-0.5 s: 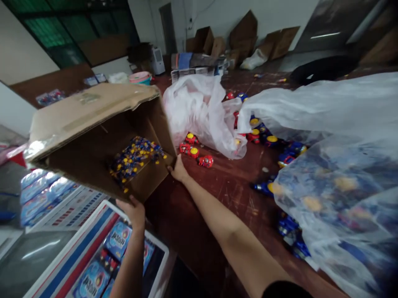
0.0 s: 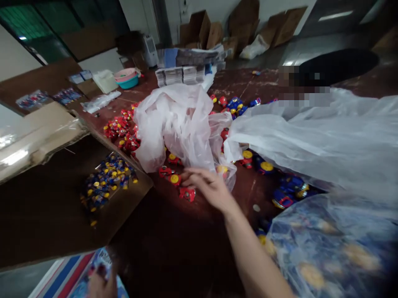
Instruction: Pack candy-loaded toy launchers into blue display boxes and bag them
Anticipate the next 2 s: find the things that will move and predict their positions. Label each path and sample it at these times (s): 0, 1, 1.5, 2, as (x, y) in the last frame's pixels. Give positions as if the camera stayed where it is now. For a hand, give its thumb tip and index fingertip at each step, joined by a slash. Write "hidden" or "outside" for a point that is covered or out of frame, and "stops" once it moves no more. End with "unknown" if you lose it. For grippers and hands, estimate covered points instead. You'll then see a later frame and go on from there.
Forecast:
white plastic bag of red toys: (180, 128) (180, 128) (192, 141) hidden
left hand: (117, 262)/(112, 268) (191, 85)/(187, 80) (186, 109)/(183, 104) unknown

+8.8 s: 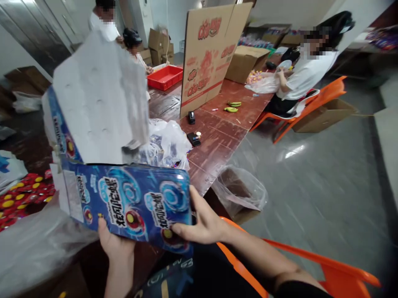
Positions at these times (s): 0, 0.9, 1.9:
stack of flat blue box blanks: (112, 166) (245, 149) (231, 144)
right hand: (172, 232)/(172, 187) (244, 170)/(239, 171) (242, 125)/(244, 125)

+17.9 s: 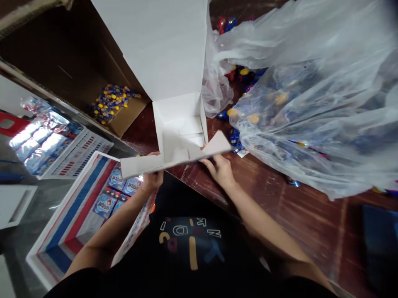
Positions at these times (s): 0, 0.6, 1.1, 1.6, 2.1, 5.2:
blue display box with white interior: (179, 128) (192, 127) (202, 138) (208, 136) (205, 136) (162, 159)
right hand: (202, 159)/(200, 151) (215, 156)/(219, 152) (219, 157)/(226, 148) (238, 154)/(232, 145) (173, 119)/(179, 107) unknown

